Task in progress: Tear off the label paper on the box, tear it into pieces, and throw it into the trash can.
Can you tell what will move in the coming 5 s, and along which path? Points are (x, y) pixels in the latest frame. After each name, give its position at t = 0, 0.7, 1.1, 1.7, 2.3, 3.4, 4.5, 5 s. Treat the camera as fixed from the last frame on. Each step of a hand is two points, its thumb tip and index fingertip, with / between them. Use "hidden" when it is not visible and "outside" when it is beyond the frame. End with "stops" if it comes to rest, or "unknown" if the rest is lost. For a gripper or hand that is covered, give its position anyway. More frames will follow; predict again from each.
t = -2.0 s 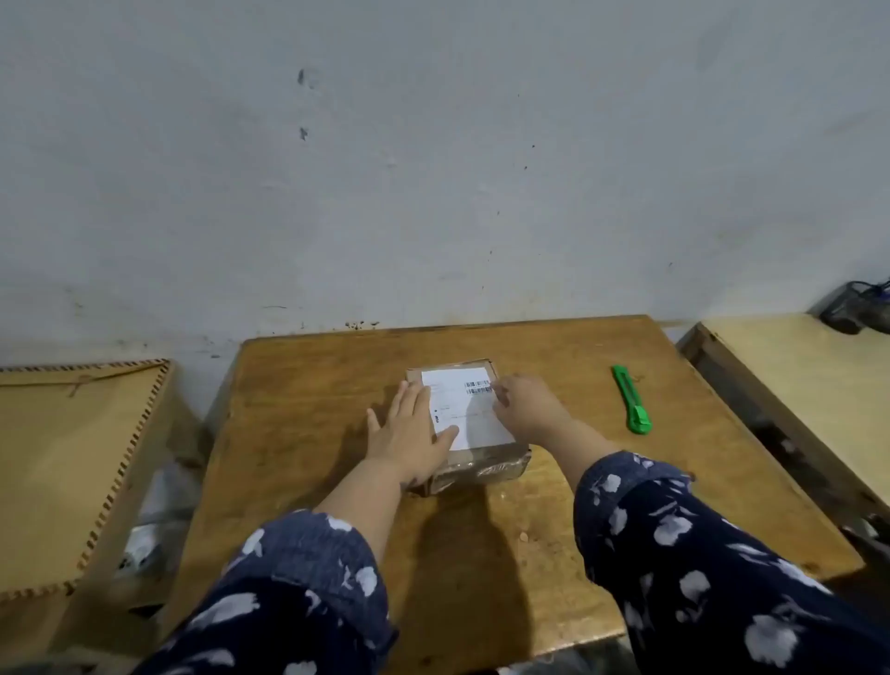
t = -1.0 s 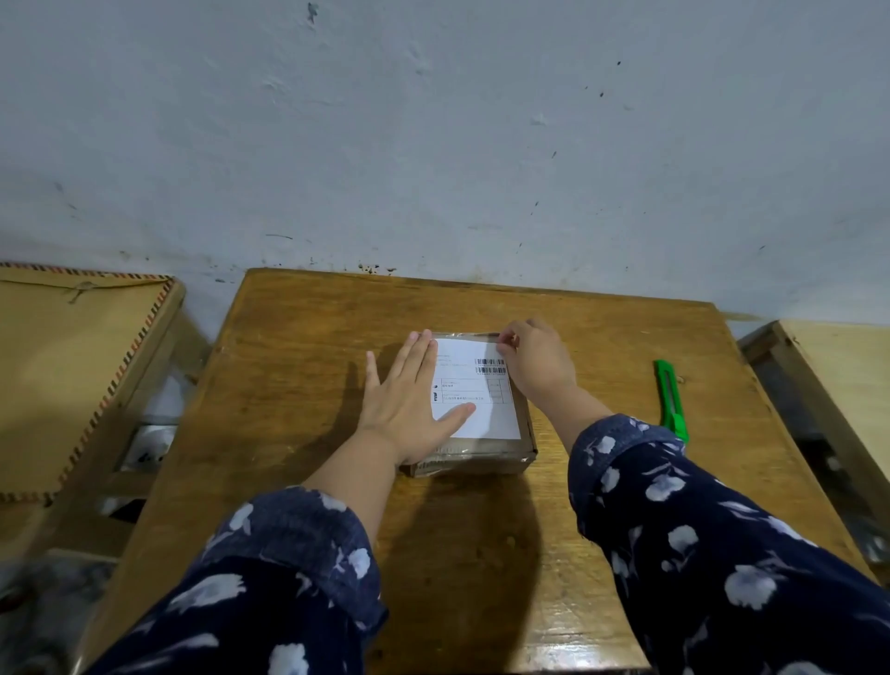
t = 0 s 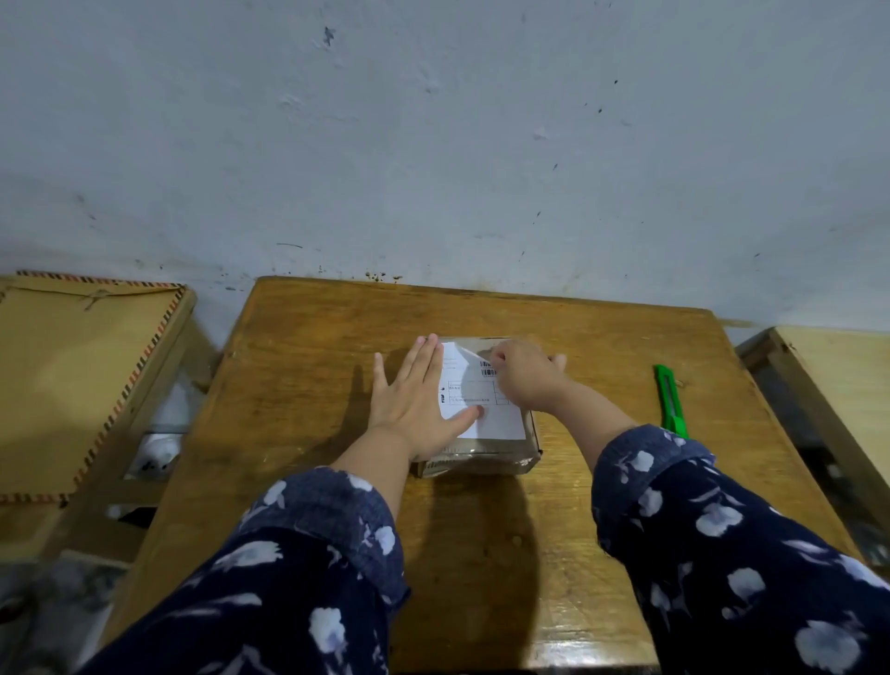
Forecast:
white paper shipping label: (480, 394) (483, 392) (480, 393) (501, 399) (510, 404) (608, 463) outside outside
left hand: (481, 401)/(437, 335) (485, 393)/(442, 333) (505, 450)/(431, 358) (505, 455)/(434, 361) (505, 454)/(433, 362) (578, 416)/(599, 416) outside/(873, 636) outside
right hand: (507, 360)/(495, 378) (484, 346)/(483, 332) (493, 340)/(484, 338) (512, 354)/(501, 347) (510, 359)/(513, 367) (640, 403)/(637, 403) outside outside

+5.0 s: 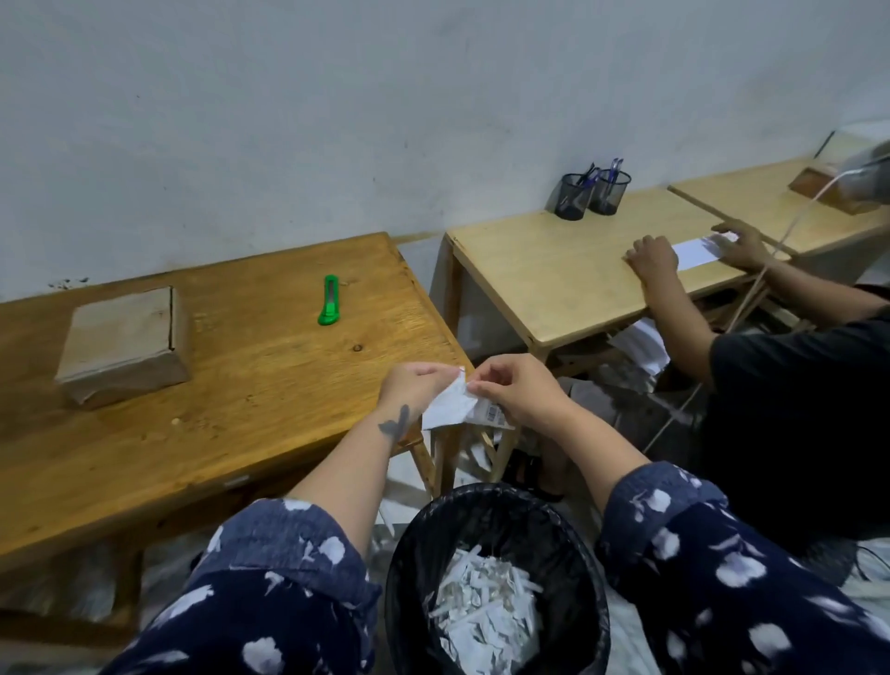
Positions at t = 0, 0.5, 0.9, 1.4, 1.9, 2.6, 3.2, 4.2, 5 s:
white paper shipping label: (460, 404) (480, 402) (489, 402) (474, 411) (474, 412) (523, 478) (504, 565) (499, 604) hidden
left hand: (455, 363)/(457, 370) (486, 388)/(480, 388) (486, 384)/(483, 380) (481, 393)/(479, 405) (459, 390)/(468, 392) (527, 447)/(513, 444) (506, 546)/(496, 532) (489, 549)/(494, 541) (398, 423)/(402, 418)
right hand: (467, 385)/(468, 391) (481, 385)/(487, 392) (494, 383)/(497, 393) (477, 401)/(477, 390) (500, 411)/(503, 422) (524, 467)/(524, 461) (509, 576)/(514, 551) (523, 573)/(523, 577) (431, 416)/(434, 423)

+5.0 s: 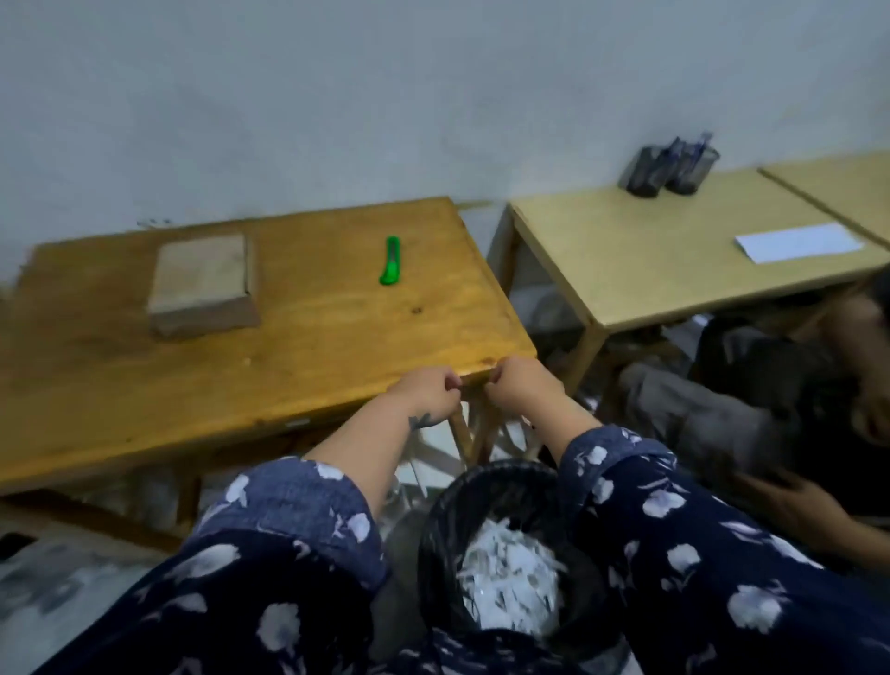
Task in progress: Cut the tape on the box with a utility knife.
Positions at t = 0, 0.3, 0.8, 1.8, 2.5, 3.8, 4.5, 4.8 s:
small brown cardboard box: (203, 284) (203, 284) (203, 284) (216, 284) (215, 302) (227, 314) stops
green utility knife: (391, 260) (391, 260) (391, 260) (294, 236) (266, 244) (210, 255) (224, 247) (251, 245)
left hand: (459, 389)/(461, 385) (340, 312)/(347, 312) (223, 262)/(220, 247) (211, 266)/(181, 248) (189, 275)/(165, 249) (180, 262)/(188, 264) (172, 264)/(184, 268) (172, 264)/(181, 269)
right hand: (492, 386)/(494, 394) (399, 312)/(403, 317) (364, 278)/(368, 276) (271, 243)/(286, 228) (241, 248)/(254, 226) (208, 240)/(204, 239) (222, 240)/(201, 229) (250, 238)/(226, 226)

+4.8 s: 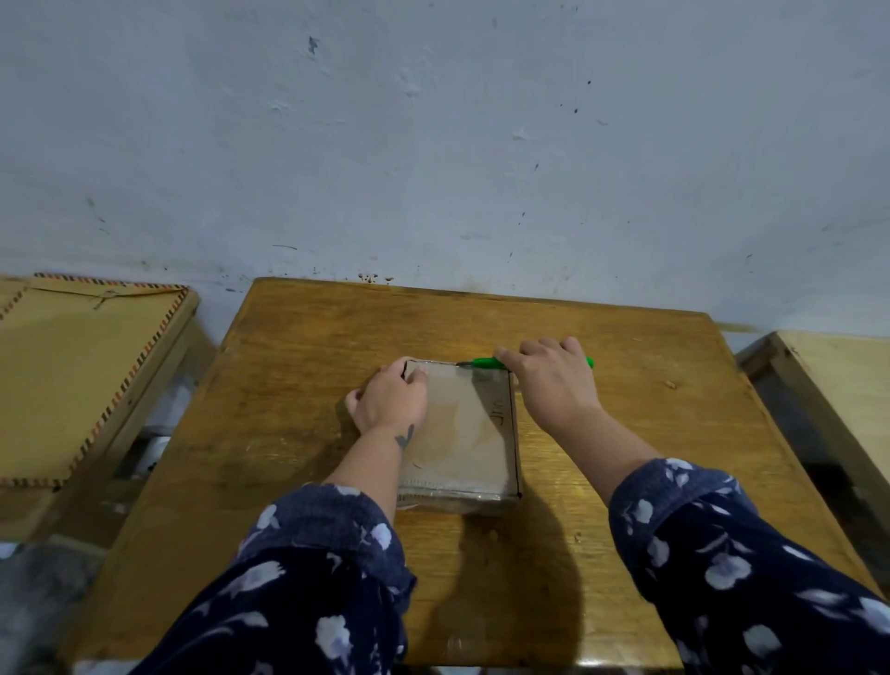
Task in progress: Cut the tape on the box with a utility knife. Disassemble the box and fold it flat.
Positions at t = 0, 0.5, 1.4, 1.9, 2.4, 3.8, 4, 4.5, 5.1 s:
small brown cardboard box: (458, 434) (457, 434) (462, 417) (466, 386) (465, 388) (476, 387) (476, 382) (475, 382) (392, 398)
green utility knife: (515, 363) (552, 364) (499, 401) (474, 424) (479, 419) (648, 392) (645, 385) (647, 393) (647, 393)
left hand: (413, 362)/(411, 359) (413, 361)/(409, 356) (457, 476)/(431, 386) (451, 438)/(434, 358) (448, 438)/(434, 357) (532, 396)/(481, 340) (529, 394)/(482, 339) (525, 393)/(482, 340) (433, 414)/(407, 352)
right hand: (528, 363)/(495, 336) (569, 362)/(544, 339) (512, 405)/(503, 379) (491, 417)/(472, 396) (492, 417)/(465, 389) (645, 408)/(653, 388) (639, 396)/(655, 386) (617, 402)/(629, 383) (438, 433)/(455, 396)

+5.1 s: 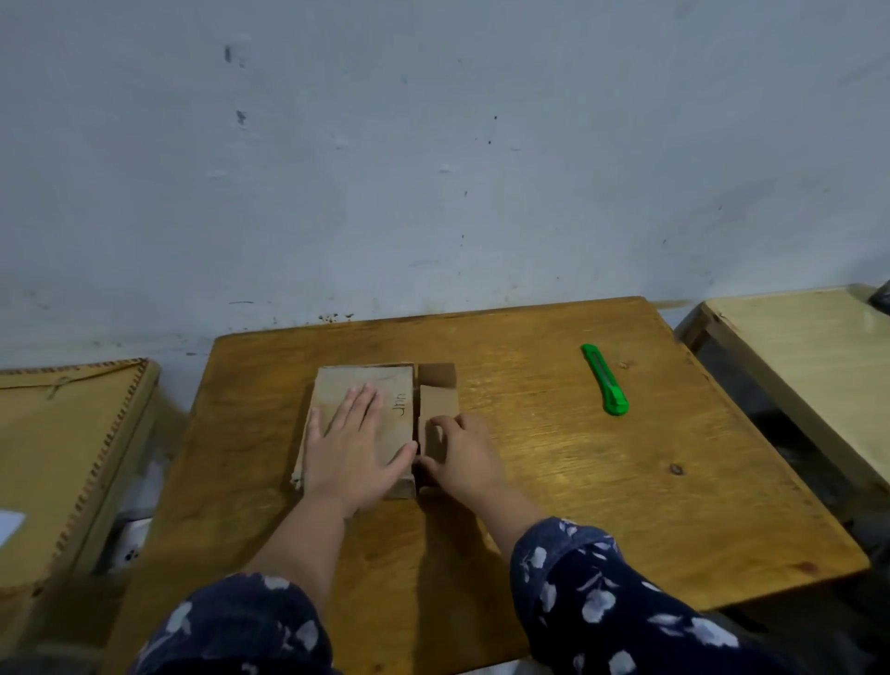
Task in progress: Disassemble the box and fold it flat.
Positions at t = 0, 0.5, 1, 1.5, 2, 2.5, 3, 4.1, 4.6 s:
small brown cardboard box: (373, 427) (371, 431) (373, 453) (430, 486) (475, 545) (479, 536) (477, 528) (452, 503) (459, 480)
left hand: (414, 434)/(380, 381) (395, 441)/(369, 383) (392, 474)/(385, 403) (402, 499)/(362, 445) (417, 568)/(378, 490) (430, 548)/(386, 480) (400, 419)/(391, 368) (404, 484)/(365, 446) (408, 458)/(370, 421)
right hand: (422, 452)/(433, 413) (489, 447)/(493, 431) (444, 396)/(438, 388) (528, 478)/(524, 460) (548, 531)/(536, 494) (547, 420)/(534, 406) (532, 419)/(542, 384) (499, 368)/(511, 331) (450, 470)/(456, 436)

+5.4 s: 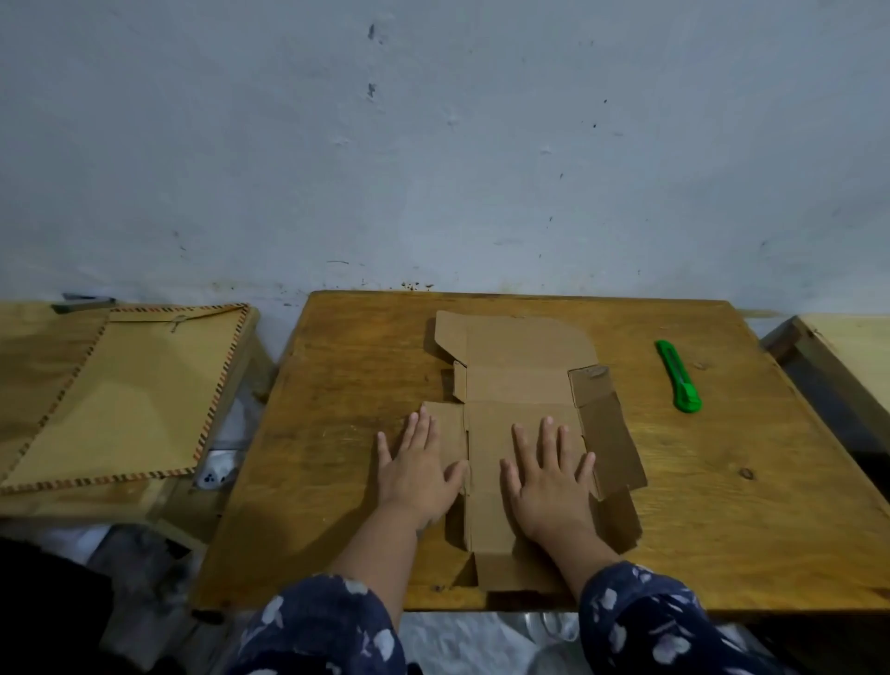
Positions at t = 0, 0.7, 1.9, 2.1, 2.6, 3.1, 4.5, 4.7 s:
small brown cardboard box: (526, 448) (525, 443) (503, 420) (515, 420) (509, 404) (518, 394) (513, 372) (512, 376)
left hand: (463, 452)/(433, 408) (412, 432)/(408, 391) (484, 398)/(446, 353) (488, 405)/(443, 362) (490, 389)/(438, 354) (494, 399)/(439, 360) (477, 279)/(476, 270) (473, 287)/(476, 288)
right hand: (507, 455)/(521, 417) (508, 456)/(520, 418) (560, 349)/(562, 331) (566, 340)/(575, 330) (574, 301)/(573, 281) (593, 295)/(596, 268) (595, 313)/(606, 288) (574, 302)/(571, 293)

